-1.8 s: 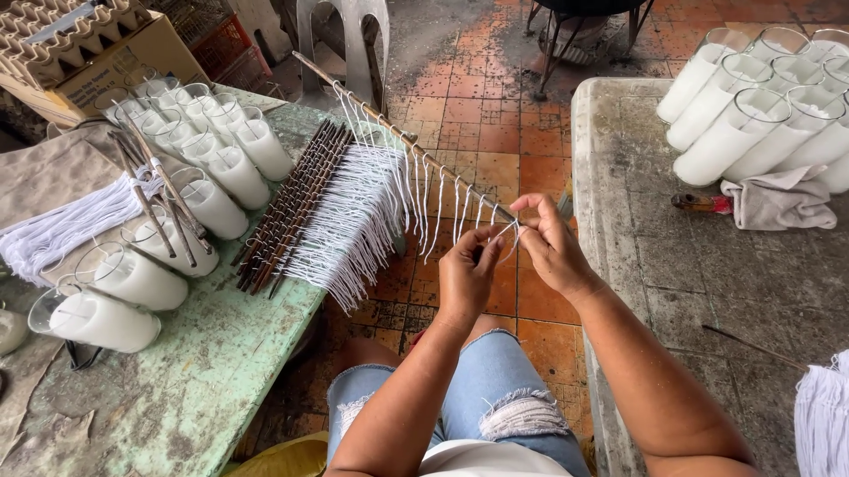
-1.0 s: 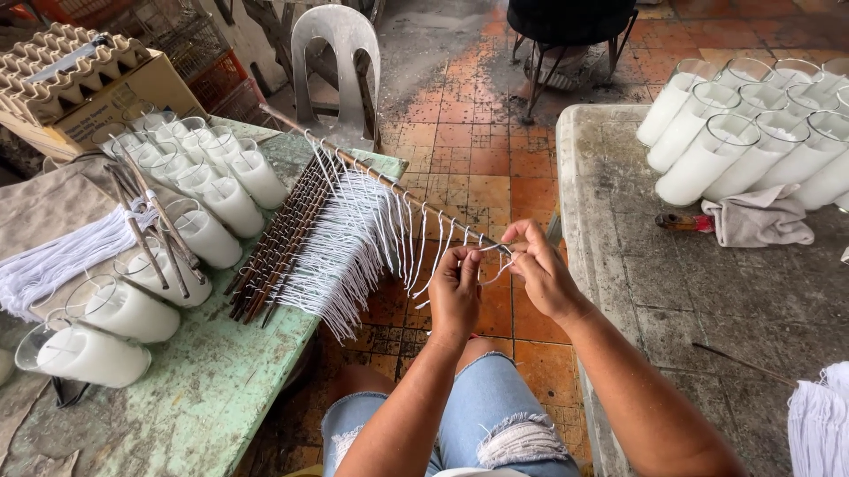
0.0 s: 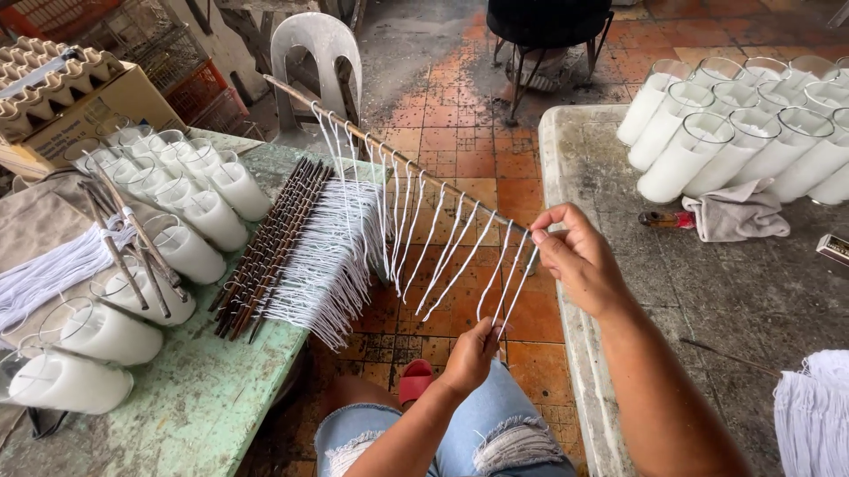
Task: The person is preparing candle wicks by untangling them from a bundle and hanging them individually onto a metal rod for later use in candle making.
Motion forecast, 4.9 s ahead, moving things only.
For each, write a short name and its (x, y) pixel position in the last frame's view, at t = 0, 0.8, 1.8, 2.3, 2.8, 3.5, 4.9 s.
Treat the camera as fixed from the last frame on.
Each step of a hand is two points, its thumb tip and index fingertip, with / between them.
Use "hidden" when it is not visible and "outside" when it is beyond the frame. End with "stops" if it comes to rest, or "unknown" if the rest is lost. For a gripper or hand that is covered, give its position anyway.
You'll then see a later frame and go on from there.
metal rod with hanging wicks: (402, 158) (433, 149) (430, 153) (477, 124) (426, 197) (404, 216) (390, 245)
left hand: (498, 332)/(510, 330) (432, 356)/(434, 353) (522, 338)/(511, 333) (460, 388)/(453, 385) (436, 288)/(443, 243) (456, 277)/(474, 228) (283, 337)/(273, 349)
right hand: (542, 238)/(534, 229) (615, 243)/(596, 235) (585, 232)/(577, 229) (616, 214)/(618, 218) (573, 235)/(568, 232) (555, 243)/(549, 242) (570, 212)/(560, 210)

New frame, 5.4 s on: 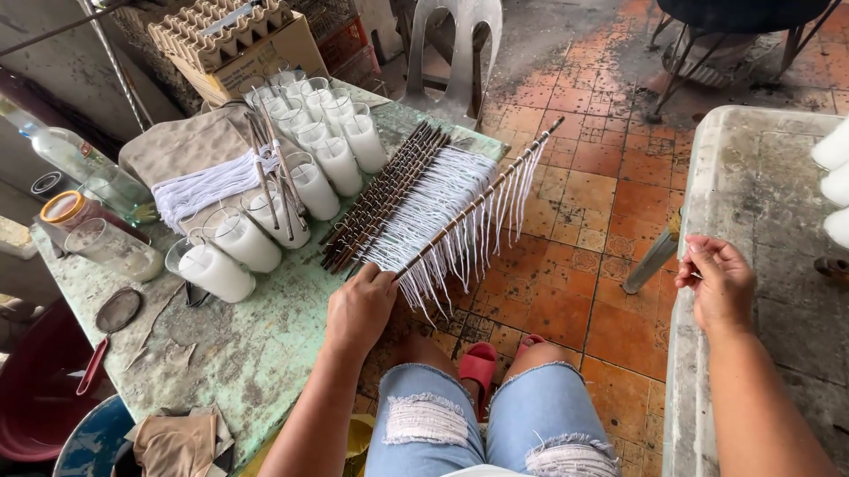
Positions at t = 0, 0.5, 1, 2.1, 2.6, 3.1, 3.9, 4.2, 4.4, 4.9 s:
metal rod with hanging wicks: (475, 203) (476, 199) (389, 178) (383, 190) hidden hidden hidden hidden hidden hidden
metal rod: hidden hidden hidden hidden hidden (255, 179) (486, 163) (553, 135) (524, 219) (458, 252)
bundle of white wicks: hidden hidden hidden hidden hidden (198, 178) (452, 225) (595, 253) (576, 289) (480, 318)
left hand: (396, 282)/(387, 286) (405, 276)/(396, 282) (349, 247)/(342, 257) (324, 243)/(330, 243) (329, 257)/(328, 257) (270, 206)/(258, 200) (596, 343)/(589, 327) (594, 343)/(589, 353) (475, 254)/(463, 194) (505, 274)/(530, 274)
right hand: (694, 245)/(691, 241) (686, 244)/(686, 240) (679, 252)/(680, 244) (670, 262)/(669, 249) (673, 258)/(673, 247) (666, 260)/(666, 246) (594, 319)/(563, 275) (633, 286)/(619, 281) (635, 317)/(620, 278) (618, 314)/(616, 289)

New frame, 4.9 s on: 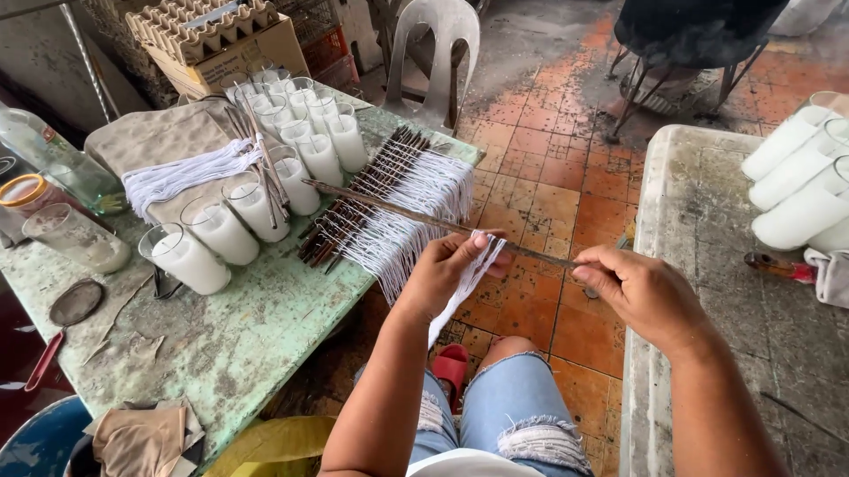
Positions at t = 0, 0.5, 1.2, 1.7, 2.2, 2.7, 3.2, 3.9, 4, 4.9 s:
metal rod: (444, 225) (431, 239) (474, 142) (443, 185) (471, 202) (481, 202) (512, 184) (492, 179) (492, 180) (486, 189)
bundle of white wicks: (464, 281) (527, 288) (573, 271) (564, 283) (564, 306) (567, 296) (583, 299) (575, 302) stops
left hand: (487, 240)/(508, 244) (546, 282)/(560, 304) (561, 280)/(561, 276) (540, 253)/(544, 255) (470, 214)/(467, 213) (366, 155)/(365, 163) (437, 259)/(438, 248) (589, 273)/(588, 272) (579, 265)/(579, 267) (572, 262)/(566, 263)
right hand: (581, 279)/(579, 260) (567, 278)/(558, 273) (572, 264)/(571, 264) (575, 282)/(573, 278) (585, 277)/(580, 283) (596, 278)/(591, 282) (623, 271)/(616, 276) (608, 271)/(601, 270) stops

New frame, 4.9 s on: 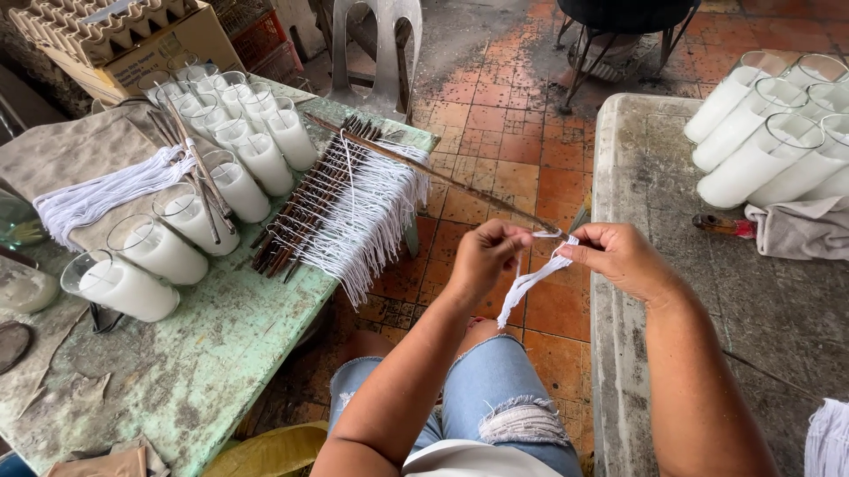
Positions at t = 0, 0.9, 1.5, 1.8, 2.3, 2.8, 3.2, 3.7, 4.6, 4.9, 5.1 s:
metal rod: (438, 175) (466, 176) (486, 156) (481, 146) (470, 156) (477, 162) (477, 166) (466, 168) (459, 151) stops
bundle of white wicks: (533, 278) (548, 280) (575, 274) (565, 275) (562, 275) (561, 278) (562, 282) (557, 278) (548, 278) stops
left hand: (530, 240)/(525, 241) (366, 158)/(376, 160) (496, 275)/(501, 274) (588, 256)/(583, 245) (487, 186)/(495, 195) (393, 147)/(399, 157) (424, 216)/(424, 206) (540, 234)/(561, 235) (558, 253)/(556, 252) stops
right hand: (565, 251)/(559, 250) (577, 251)/(575, 255) (599, 241)/(596, 248) (597, 239)/(596, 241) (586, 238)/(585, 241) (587, 243)/(587, 251) (587, 245)/(588, 253) (579, 240)/(575, 248) (566, 245)/(566, 243) stops

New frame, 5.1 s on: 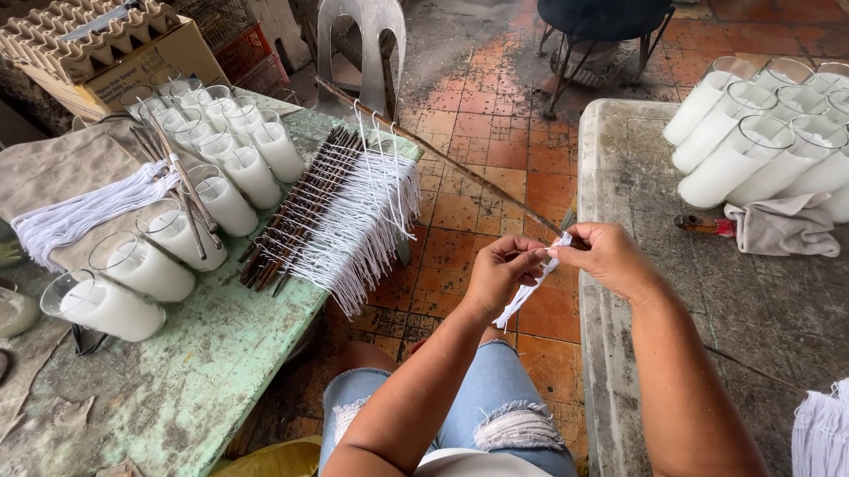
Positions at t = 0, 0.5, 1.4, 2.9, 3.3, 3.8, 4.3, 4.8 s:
metal rod: (442, 156) (441, 184) (449, 195) (449, 189) (466, 184) (445, 178) (439, 178) (435, 184)
left hand: (548, 250)/(543, 250) (443, 202)/(445, 205) (413, 206)/(424, 212) (412, 182)/(416, 186) (428, 313)/(429, 309) (530, 246)/(544, 246) (526, 256)/(526, 254) (516, 240)/(519, 245)
right hand: (549, 252)/(553, 249) (551, 261)/(553, 257) (561, 260)/(556, 258) (552, 257)/(551, 259) (559, 253)/(558, 254) (549, 240)/(551, 249) (537, 253)/(539, 249) (532, 261)/(537, 259)

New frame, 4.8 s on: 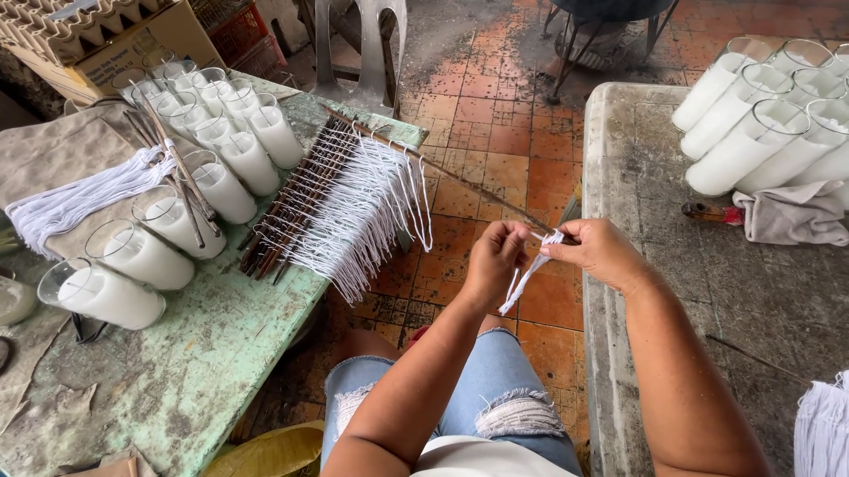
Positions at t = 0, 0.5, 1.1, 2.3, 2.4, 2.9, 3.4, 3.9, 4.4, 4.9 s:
metal rod: (440, 170) (440, 177) (446, 182) (453, 138) (453, 135) (449, 144) (448, 150) (462, 132) (454, 125) (445, 135)
bundle of white wicks: (531, 269) (536, 275) (527, 275) (543, 244) (548, 235) (539, 257) (537, 267) (547, 253) (557, 230) (550, 236)
left hand: (524, 229)/(527, 233) (478, 212)/(466, 203) (417, 184)/(421, 188) (562, 243)/(552, 228) (556, 242)/(546, 233) (488, 189)/(494, 196) (440, 173)/(446, 177) (446, 307)/(446, 307) (546, 239)/(543, 234) (538, 235)/(535, 236)
right hand: (541, 250)/(546, 248) (550, 247)/(551, 247) (553, 242)/(548, 250) (557, 230)/(553, 228) (556, 229)/(554, 225) (553, 228)/(555, 232) (558, 234)/(557, 238) (564, 224)/(563, 230) (557, 236)/(556, 228) (545, 238)/(547, 229)

